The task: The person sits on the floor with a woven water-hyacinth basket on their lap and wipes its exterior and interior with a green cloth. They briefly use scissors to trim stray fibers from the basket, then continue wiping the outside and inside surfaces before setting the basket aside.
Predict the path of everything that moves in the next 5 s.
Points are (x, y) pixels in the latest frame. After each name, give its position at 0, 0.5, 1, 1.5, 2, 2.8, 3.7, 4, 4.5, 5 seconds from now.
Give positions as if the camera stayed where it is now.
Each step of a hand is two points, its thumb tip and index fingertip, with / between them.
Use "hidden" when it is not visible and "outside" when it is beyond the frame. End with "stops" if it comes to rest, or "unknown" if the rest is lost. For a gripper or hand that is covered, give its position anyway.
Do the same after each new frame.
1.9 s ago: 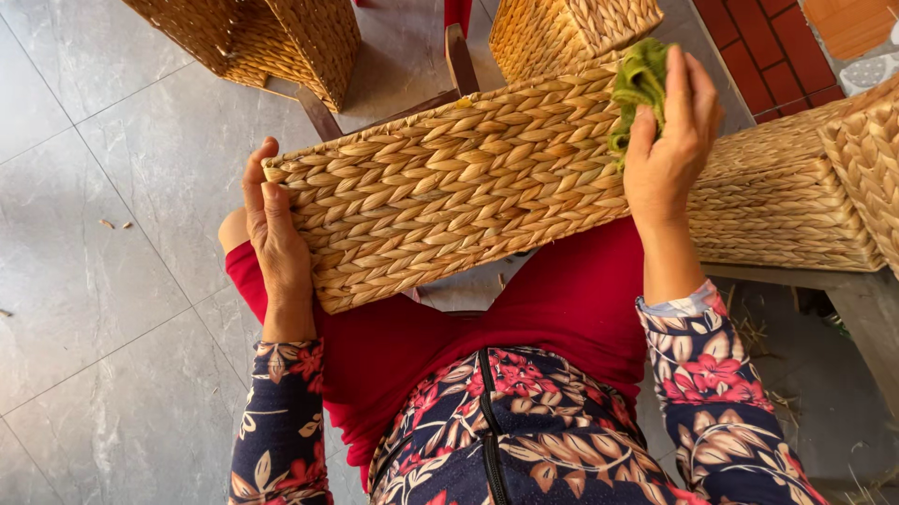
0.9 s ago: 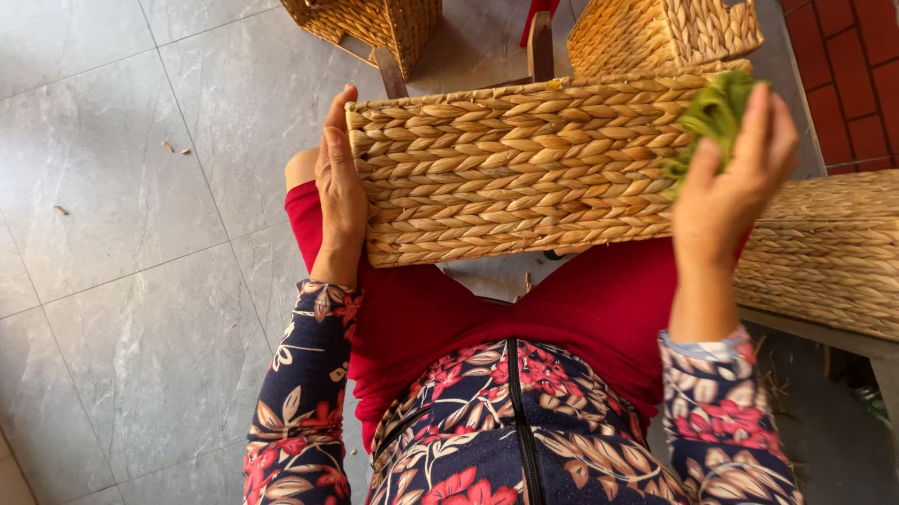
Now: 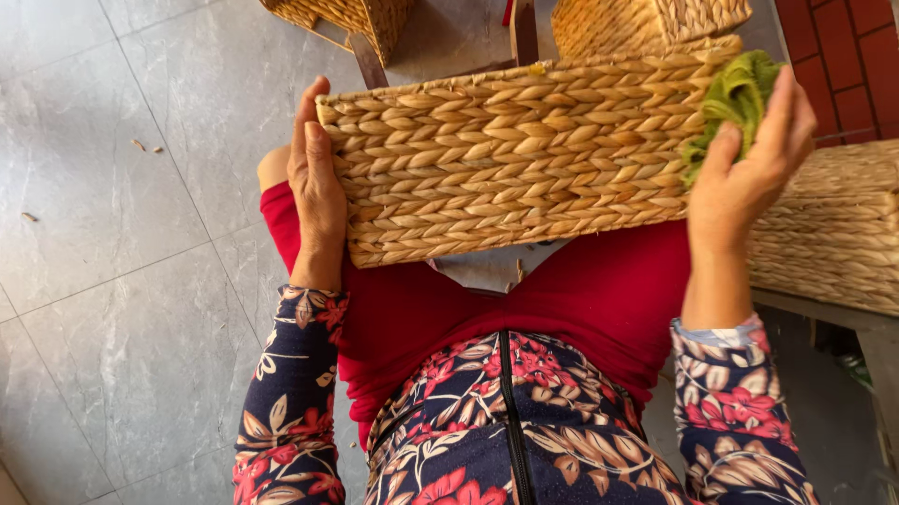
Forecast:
rectangular woven water-hyacinth basket: (527, 156) (516, 153) (508, 160) (498, 155) (500, 158) (499, 155) (475, 148) stops
green cloth: (733, 107) (357, 223) (710, 163) (446, 183) (559, 128) (709, 97) (686, 112) stops
left hand: (311, 126)/(319, 84) (294, 127)/(299, 83) (294, 128)/(299, 85) (281, 130)/(291, 90) (286, 128)/(295, 86) (344, 120)/(318, 79) (586, 204)/(591, 180) (605, 226)/(615, 210) (516, 153)/(523, 139) (607, 225)/(620, 212)
right hand: (728, 134)/(769, 71) (391, 251)/(358, 203) (707, 184)/(743, 130) (474, 211)/(462, 167) (576, 165)/(593, 110) (709, 102)/(756, 56) (700, 105)/(723, 74) (702, 105)/(729, 69) (704, 101)/(720, 70) (703, 102)/(719, 70)

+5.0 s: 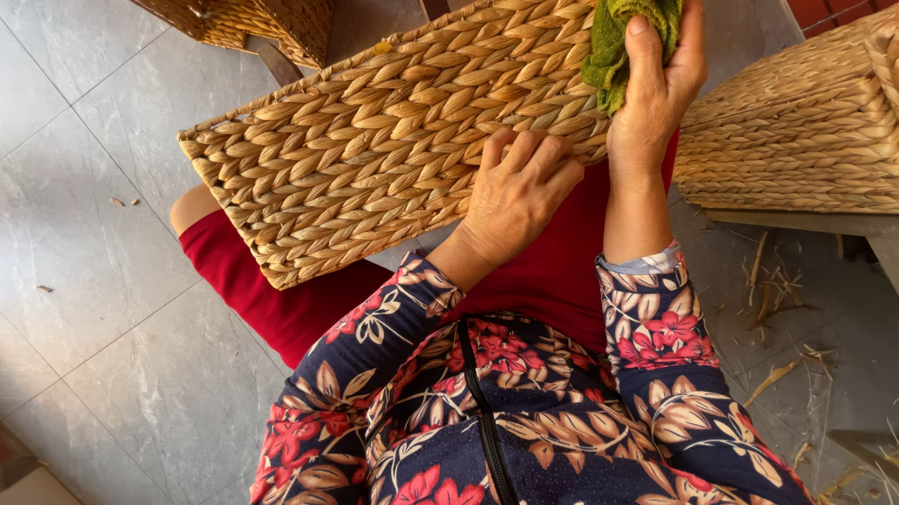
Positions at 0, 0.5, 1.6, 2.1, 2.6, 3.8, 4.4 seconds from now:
rectangular woven water-hyacinth basket: (414, 133) (415, 131) (417, 127) (415, 128) (432, 133) (451, 117) (456, 116)
green cloth: (628, 42) (629, 40) (630, 38) (629, 37) (552, 38) (256, 150) (498, 99)
left hand: (567, 182)/(577, 166) (497, 109)/(484, 106) (553, 225)/(555, 192) (567, 229)/(572, 214) (270, 162)/(247, 129) (182, 195)/(211, 128) (195, 191)/(223, 127)
right hand: (640, 24)/outside (640, 24)/outside (642, 18)/outside (641, 22)/outside (553, 53)/outside (293, 190)/(233, 127) (499, 141)/(484, 81)

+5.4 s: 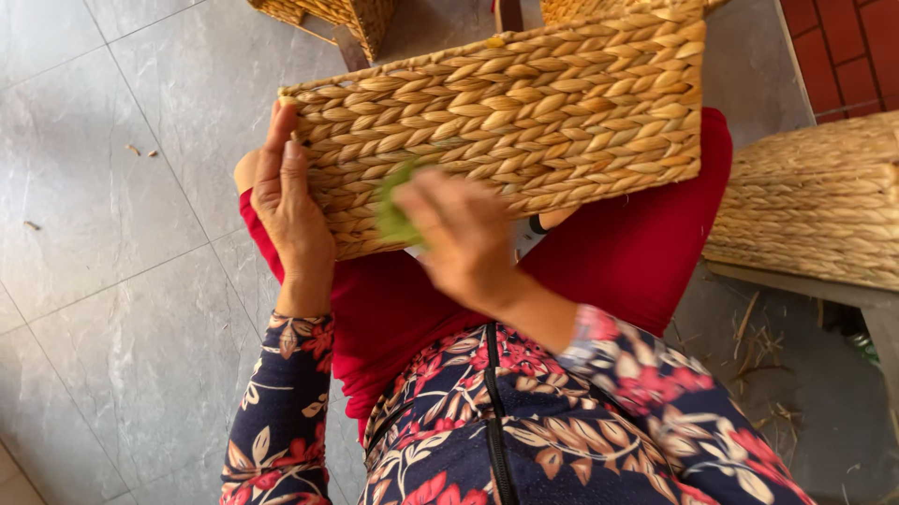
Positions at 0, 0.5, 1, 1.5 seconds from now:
rectangular woven water-hyacinth basket: (501, 135) (488, 141) (474, 144) (474, 142)
green cloth: (403, 202) (558, 112) (578, 114) (578, 114)
left hand: (293, 145)/(288, 109) (295, 148)/(283, 109) (288, 151)/(269, 113) (288, 154)/(269, 116)
right hand: (431, 234)/(415, 190) (553, 139)/(579, 77) (634, 201)/(631, 203) (732, 166)/(728, 154)

